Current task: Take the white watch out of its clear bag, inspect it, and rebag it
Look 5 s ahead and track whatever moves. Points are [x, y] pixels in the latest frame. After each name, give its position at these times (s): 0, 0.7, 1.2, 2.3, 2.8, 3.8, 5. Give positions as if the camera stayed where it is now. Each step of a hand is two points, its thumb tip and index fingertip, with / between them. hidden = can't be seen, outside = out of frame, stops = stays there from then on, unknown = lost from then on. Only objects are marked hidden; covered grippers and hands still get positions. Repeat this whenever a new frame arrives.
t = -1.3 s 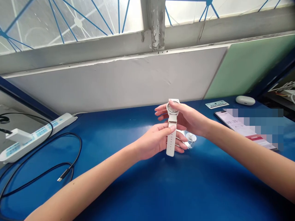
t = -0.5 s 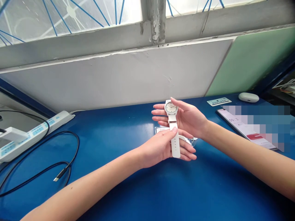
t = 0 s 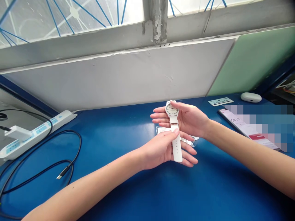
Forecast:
white wristwatch: [174, 124] [173, 125] [172, 121] [175, 122] [175, 120] [168, 111] [174, 118]
left hand: [180, 128]/[194, 142] [178, 130]/[191, 139] [177, 123]/[185, 134] [185, 129]/[190, 139] [184, 126]/[194, 140] [179, 122]/[179, 124] [186, 127]/[188, 138]
right hand: [168, 103]/[155, 111] [170, 107]/[158, 111] [173, 103]/[158, 105] [165, 110]/[157, 110] [167, 107]/[160, 103] [167, 105]/[169, 105] [172, 99]/[159, 108]

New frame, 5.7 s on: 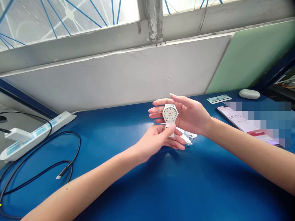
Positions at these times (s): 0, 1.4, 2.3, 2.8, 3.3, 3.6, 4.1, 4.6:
white wristwatch: [170, 116] [181, 130] [187, 126] [186, 124] [182, 125] [180, 127] [180, 127] hidden
clear plastic bag with white label: [183, 137] [179, 136] [177, 136] [175, 130] stops
left hand: [182, 122]/[184, 136] [173, 135]/[174, 133] [175, 144]/[173, 132] [170, 136]/[171, 127] [171, 136]/[172, 126] stops
right hand: [169, 94]/[156, 105] [190, 139]/[180, 130] [199, 130]/[190, 125] [197, 128]/[189, 123] [192, 130]/[185, 128] [193, 133]/[180, 128] [193, 132]/[186, 129] [187, 149]/[178, 131]

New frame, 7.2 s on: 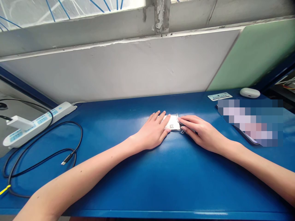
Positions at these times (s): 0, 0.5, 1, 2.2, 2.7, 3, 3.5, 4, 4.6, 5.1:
white wristwatch: hidden hidden hidden hidden hidden [180, 110] [176, 122] [174, 122] [174, 121] [173, 120]
clear plastic bag with white label: [173, 123] [173, 122] [172, 122] [172, 122] [174, 120] [178, 114] [177, 123] [175, 123] [174, 122] [172, 120]
left hand: [171, 130]/[170, 117] [170, 130]/[171, 117] [171, 130]/[171, 117] [171, 130]/[169, 116] [168, 125]/[170, 112] [167, 126]/[168, 111] [172, 137]/[170, 107] [173, 135]/[170, 117] [171, 131]/[168, 111] [170, 130]/[163, 114]
right hand: [184, 129]/[175, 122] [184, 128]/[174, 122] [180, 132]/[172, 122] [179, 117]/[172, 118] [185, 117]/[178, 115] [191, 108]/[190, 108] [182, 114]/[178, 112] [181, 121]/[176, 113] [181, 124]/[174, 113] [180, 131]/[176, 109]

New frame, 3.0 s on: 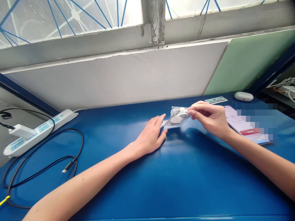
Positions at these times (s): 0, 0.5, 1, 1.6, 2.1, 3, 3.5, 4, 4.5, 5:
white wristwatch: [178, 115] [175, 126] [174, 127] [173, 125] [172, 125] [173, 126] [172, 126] [172, 126] [170, 124] [171, 126]
clear plastic bag with white label: [176, 118] [176, 127] [174, 127] [173, 126] [172, 125] [173, 126] [172, 126] [172, 126] [170, 124] [170, 126]
left hand: [166, 130]/[167, 116] [172, 141]/[169, 112] [173, 139]/[169, 121] [170, 135]/[167, 116] [170, 134]/[163, 118] [170, 139]/[165, 116] [170, 139]/[166, 116] [170, 137]/[165, 115] [162, 126]/[166, 117] [167, 138]/[167, 118]
right hand: [189, 112]/[187, 112] [181, 119]/[177, 116] [180, 125]/[175, 118] [180, 128]/[173, 117] [179, 135]/[175, 113] [182, 139]/[176, 113] [182, 138]/[175, 113] [181, 137]/[175, 114] [180, 130]/[179, 120] [181, 132]/[174, 117]

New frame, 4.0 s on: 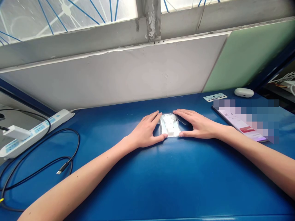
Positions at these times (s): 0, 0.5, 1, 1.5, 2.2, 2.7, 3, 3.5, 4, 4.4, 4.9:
left hand: [168, 136]/[163, 114] [159, 125]/[163, 116] [164, 137]/[165, 116] [164, 134]/[162, 116] stops
right hand: [179, 136]/[173, 112] [178, 129]/[177, 118] [179, 131]/[172, 116] [181, 131]/[174, 115] [181, 132]/[174, 115] [181, 132]/[175, 112] [181, 132]/[175, 115] [181, 132]/[176, 112] [181, 132]/[177, 116] stops

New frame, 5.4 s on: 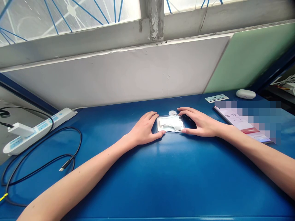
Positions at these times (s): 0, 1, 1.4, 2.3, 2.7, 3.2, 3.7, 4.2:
left hand: [165, 133]/[161, 116] [164, 128]/[162, 118] [161, 129]/[156, 102] [165, 135]/[162, 118] stops
right hand: [182, 132]/[177, 117] [182, 121]/[175, 118] [182, 117]/[179, 118] [181, 119]/[178, 113] [180, 131]/[175, 116] stops

